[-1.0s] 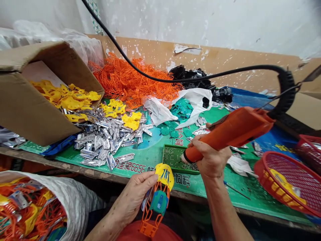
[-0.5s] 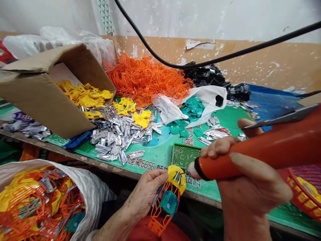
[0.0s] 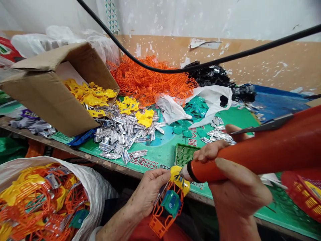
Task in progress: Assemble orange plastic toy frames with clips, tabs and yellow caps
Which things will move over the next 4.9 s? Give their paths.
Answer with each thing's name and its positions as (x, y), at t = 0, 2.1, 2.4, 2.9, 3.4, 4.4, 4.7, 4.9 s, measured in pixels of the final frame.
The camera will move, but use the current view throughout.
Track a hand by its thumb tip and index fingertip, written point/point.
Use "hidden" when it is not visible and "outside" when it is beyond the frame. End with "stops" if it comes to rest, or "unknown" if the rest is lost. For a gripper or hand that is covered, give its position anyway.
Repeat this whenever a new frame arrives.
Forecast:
orange electric screwdriver: (258, 151) hidden (308, 77) stops
assembled orange toy frame with yellow cap: (170, 199) (156, 192) (153, 189) (157, 185) (86, 200) hidden hidden hidden
left hand: (176, 173)/(175, 178) (165, 172)/(167, 177) (167, 176)/(172, 178) (146, 173)/(169, 183) unknown

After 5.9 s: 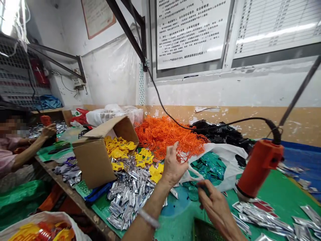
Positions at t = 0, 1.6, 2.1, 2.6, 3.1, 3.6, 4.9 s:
orange plastic lattice frame: (182, 153) (177, 217) (185, 228) outside outside outside outside
teal plastic cover piece: (203, 187) (183, 227) (186, 240) outside outside outside outside
left hand: (185, 163)/(178, 144) (187, 234)/(178, 204) unknown
right hand: (199, 187)/(195, 188) (186, 232)/(183, 210) unknown

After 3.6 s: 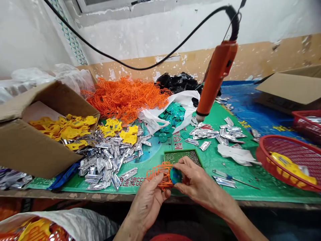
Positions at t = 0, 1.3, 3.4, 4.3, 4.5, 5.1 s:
orange electric screwdriver: (215, 79) (215, 79) (215, 79) (201, 114) (201, 115) (199, 117)
orange plastic lattice frame: (163, 175) (163, 181) (164, 186) stops
teal plastic cover piece: (176, 175) (171, 182) (165, 183) stops
left hand: (165, 172)/(166, 169) (165, 174)/(168, 172) (170, 185)/(170, 181) (168, 183)/(169, 178) stops
right hand: (177, 182)/(171, 175) (170, 188)/(166, 180) unknown

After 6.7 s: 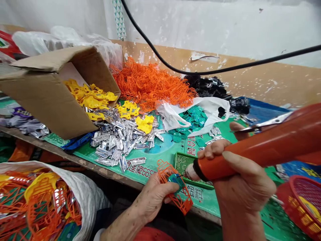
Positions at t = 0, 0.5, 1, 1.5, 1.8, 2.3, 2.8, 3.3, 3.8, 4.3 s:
orange electric screwdriver: (261, 148) (256, 147) (287, 146) (299, 143) (312, 145) outside (319, 147) outside outside outside
orange plastic lattice frame: (175, 186) (175, 185) (162, 175) (174, 187) (179, 190) (179, 203) (181, 204) stops
teal plastic cover piece: (176, 181) (176, 181) (166, 172) (177, 194) (183, 197) (182, 207) (184, 207) (184, 205) stops
left hand: (181, 186)/(179, 181) (181, 186)/(181, 180) (172, 176)/(171, 170) (183, 201)/(189, 185) (189, 205)/(189, 168) (181, 213)/(187, 184) (185, 214)/(190, 178) (188, 212)/(191, 180) (186, 210)/(188, 179) (186, 209)/(187, 175)
right hand: (225, 151)/(233, 140) (219, 152)/(227, 135) (226, 149)/(235, 138) (223, 147)/(226, 150) (226, 149)/(229, 152) (226, 155)/(230, 156) (224, 154)/(230, 158) (229, 154)/(236, 155) (232, 156)/(239, 157) (229, 156)/(237, 152)

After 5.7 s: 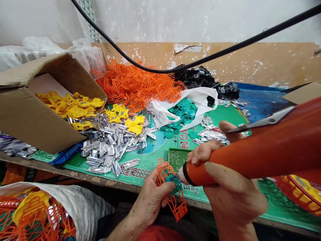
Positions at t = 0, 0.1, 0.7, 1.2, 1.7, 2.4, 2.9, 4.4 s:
orange electric screwdriver: (258, 153) (258, 152) (255, 158) (258, 161) (273, 166) (265, 152) (270, 146) (233, 124)
orange plastic lattice frame: (172, 189) (172, 189) (172, 189) (171, 190) (171, 192) (170, 182) (171, 180) (168, 178)
teal plastic cover piece: (173, 184) (173, 184) (174, 184) (173, 186) (173, 188) (171, 177) (170, 175) (168, 173)
left hand: (178, 182)/(173, 173) (179, 182)/(173, 172) (178, 183)/(173, 169) (178, 185)/(174, 174) (178, 186)/(174, 175) (177, 182)/(173, 174) (172, 176)/(172, 174) (172, 175)/(170, 171)
right hand: (204, 159)/(224, 125) (204, 160)/(224, 126) (204, 162)/(222, 132) (200, 167)/(217, 135) (199, 174)/(217, 142) (206, 157)/(221, 136) (212, 156)/(230, 128) (196, 132)/(203, 135)

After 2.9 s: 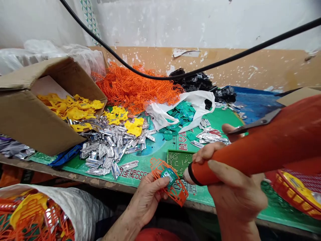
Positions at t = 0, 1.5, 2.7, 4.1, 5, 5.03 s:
orange electric screwdriver: (261, 147) (229, 127) (225, 128) (254, 144) (258, 126) (251, 127)
orange plastic lattice frame: (170, 181) (167, 179) (167, 178) stops
right hand: (209, 157)/(225, 131) (194, 135)/(201, 137) (194, 135)/(200, 136) (205, 154)/(219, 134) (205, 138)/(217, 131) (203, 138)/(214, 133)

